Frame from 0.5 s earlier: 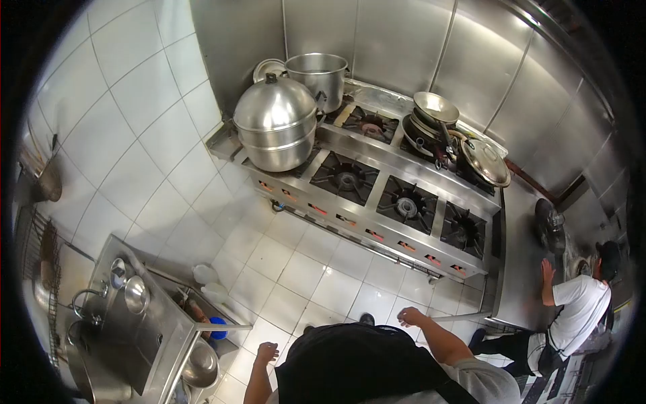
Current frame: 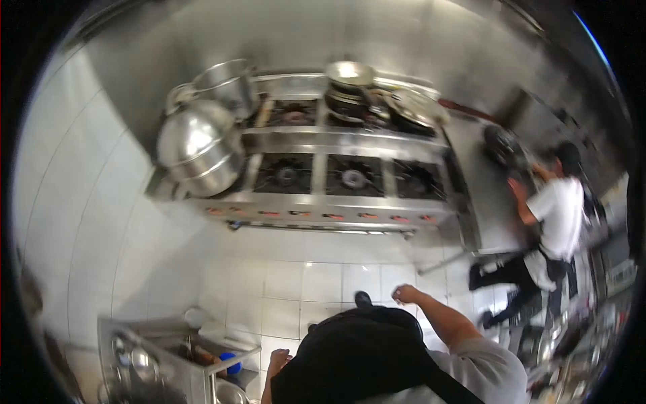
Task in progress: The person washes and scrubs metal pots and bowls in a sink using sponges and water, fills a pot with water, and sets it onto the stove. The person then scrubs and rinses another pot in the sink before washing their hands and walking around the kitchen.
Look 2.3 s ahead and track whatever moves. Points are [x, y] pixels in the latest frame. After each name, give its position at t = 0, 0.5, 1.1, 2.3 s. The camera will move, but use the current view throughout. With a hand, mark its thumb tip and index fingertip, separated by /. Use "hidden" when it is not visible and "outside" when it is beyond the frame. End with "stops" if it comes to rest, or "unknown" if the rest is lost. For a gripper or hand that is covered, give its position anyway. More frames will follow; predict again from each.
left hand: [293, 355]/[288, 354] [290, 318]/[289, 319] [288, 340]/[287, 338] outside
right hand: [393, 295]/[394, 296] [422, 330]/[421, 328] [390, 227]/[390, 231] [267, 319]/[268, 317]

